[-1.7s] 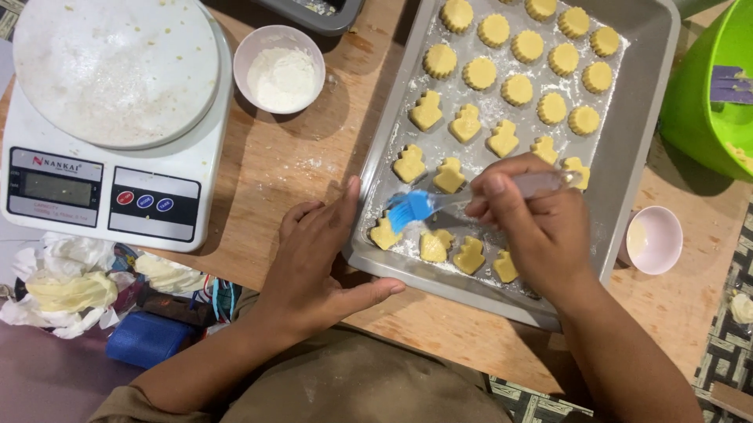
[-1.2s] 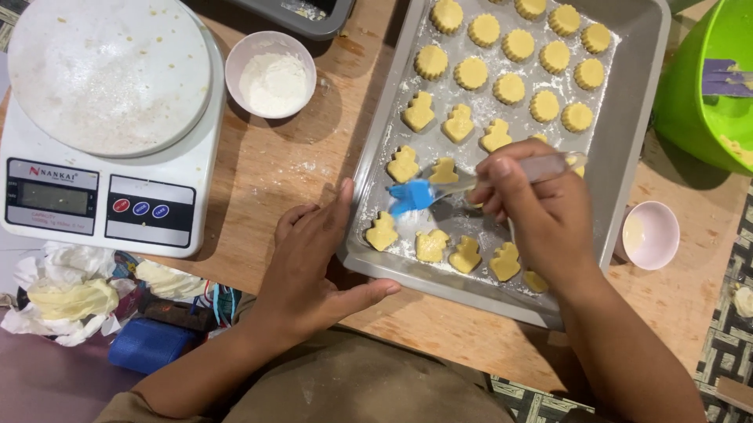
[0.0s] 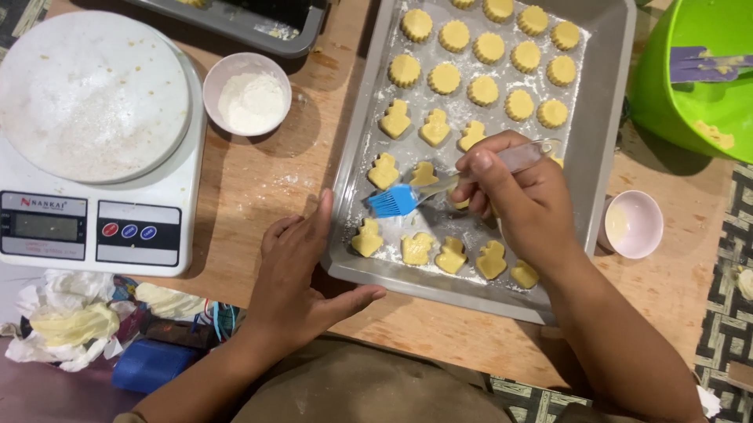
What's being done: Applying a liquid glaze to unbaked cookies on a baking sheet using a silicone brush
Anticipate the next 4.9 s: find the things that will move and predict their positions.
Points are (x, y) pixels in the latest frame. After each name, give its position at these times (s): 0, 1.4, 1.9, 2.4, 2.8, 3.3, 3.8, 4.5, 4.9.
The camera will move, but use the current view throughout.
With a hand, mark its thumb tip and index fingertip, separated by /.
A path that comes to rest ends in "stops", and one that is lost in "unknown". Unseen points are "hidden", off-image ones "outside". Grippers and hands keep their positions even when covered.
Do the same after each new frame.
blue silicone brush with clear handle: (461, 177) (466, 181) (457, 174) (454, 171) (455, 168) (454, 172) (446, 188) (435, 212) (439, 210)
left hand: (382, 293)/(327, 192) (345, 285)/(299, 185) (379, 287)/(327, 186) stops
right hand: (477, 155)/(460, 172) (479, 161)/(454, 178) (475, 149)/(455, 170) (473, 154)/(452, 171) (470, 150)/(448, 172) (468, 157)/(447, 177) (463, 167)/(442, 190) (449, 192)/(430, 209) (455, 188)/(437, 207)

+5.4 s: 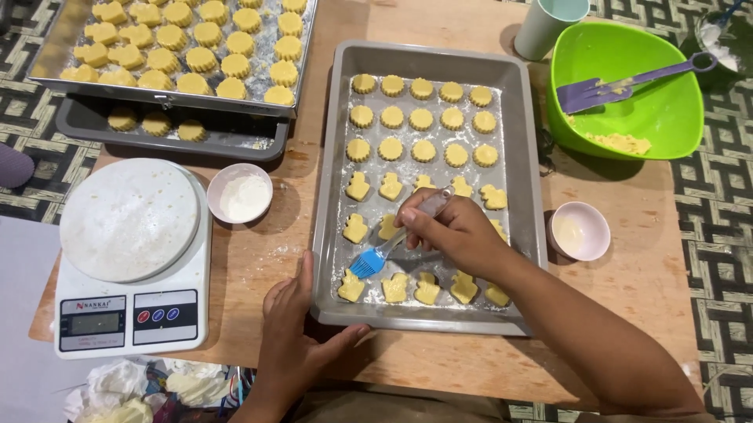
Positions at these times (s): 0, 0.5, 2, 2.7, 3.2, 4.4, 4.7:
blue silicone brush with clear handle: (400, 233) (403, 231) (391, 245) (408, 212) (394, 234) (597, 317) (621, 293)
right hand: (406, 212)/(398, 234) (408, 213)/(399, 231) (404, 216)/(395, 237) (427, 185)/(417, 203) (414, 200)/(400, 223) (603, 337)/(603, 326) (611, 310)/(618, 302)

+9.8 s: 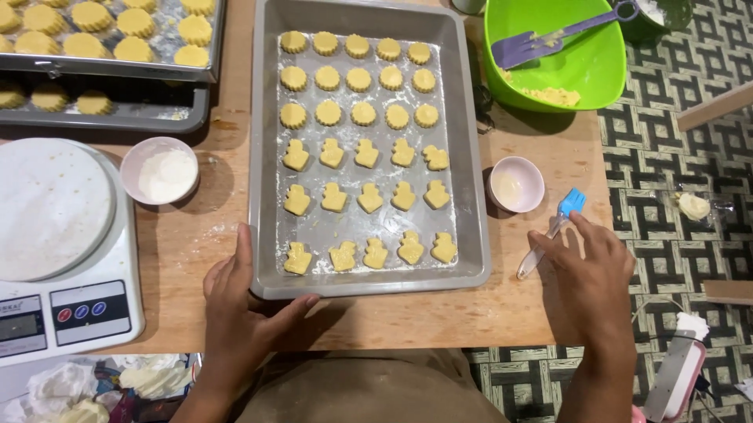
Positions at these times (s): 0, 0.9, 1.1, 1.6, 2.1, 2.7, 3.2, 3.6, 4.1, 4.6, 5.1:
blue silicone brush with clear handle: (551, 233) outside (707, 218) (636, 189) (641, 176) (580, 161) (569, 161) (567, 160) (581, 163) (584, 165) (600, 162)
gray baking tray with round and shaped cookies: (366, 147) (366, 147) (362, 158) (358, 173) (358, 188) (356, 189) (357, 189) (357, 189) (358, 192) stops
left hand: (316, 301)/(239, 224) (264, 254)/(243, 198) (261, 265)/(241, 206) (253, 282)/(240, 305) (251, 268)/(228, 219) stops
right hand: (546, 268)/(534, 239) outside outside/(716, 239) (672, 184)/(659, 183) (654, 173)/(656, 164) (580, 162)/(578, 155) (568, 163)/(565, 154) (566, 161)/(563, 154) (584, 166)/(584, 155) (586, 166)/(585, 159) (607, 160)/(605, 155)

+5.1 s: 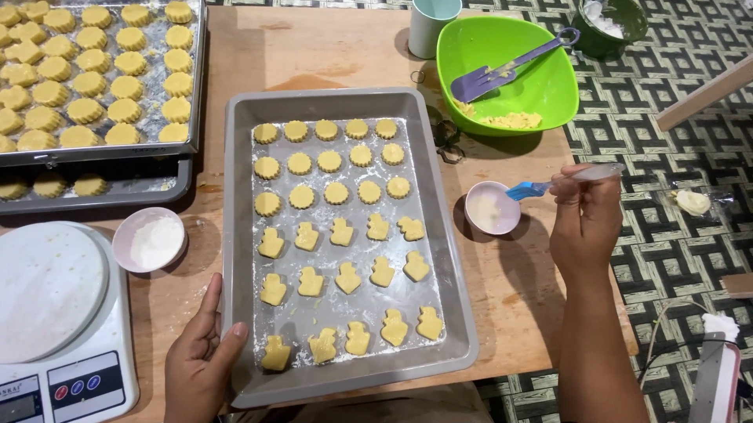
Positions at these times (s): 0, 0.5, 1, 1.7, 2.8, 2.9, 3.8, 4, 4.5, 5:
blue silicone brush with clear handle: (562, 181) (567, 181) (591, 185) (582, 184) (472, 221) (472, 220) (466, 286) (468, 300) (461, 285) (470, 281)
left hand: (241, 328)/(214, 278) (240, 327)/(215, 279) (239, 327)/(214, 279) (240, 329)/(215, 281) (247, 342)/(213, 296) stops
right hand: (569, 178)/(568, 174) (578, 178)/(574, 174) (593, 184)/(596, 176) (587, 180)/(585, 177) (475, 213)/(485, 202) (474, 211)/(485, 198) (457, 291)/(463, 287) (454, 304)/(462, 308) (449, 290)/(455, 291) (460, 286)/(465, 280)

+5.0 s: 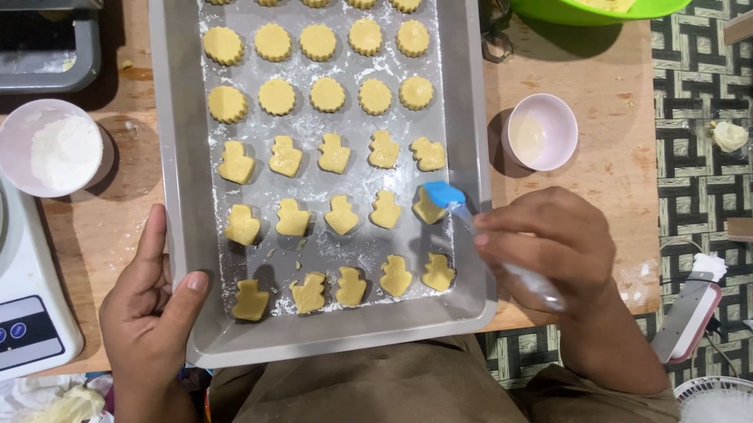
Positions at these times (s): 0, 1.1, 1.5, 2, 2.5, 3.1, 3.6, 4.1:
blue silicone brush with clear handle: (489, 244) (497, 271) (482, 252) (511, 254) (510, 270) (492, 270) (511, 245) (518, 273)
right hand: (475, 247)/(485, 242) (481, 282)/(483, 277) (474, 267)/(472, 257) (493, 257)/(499, 253) (490, 283)/(493, 273) (477, 282)/(478, 277) (491, 253)/(500, 245) (503, 273)/(502, 274)

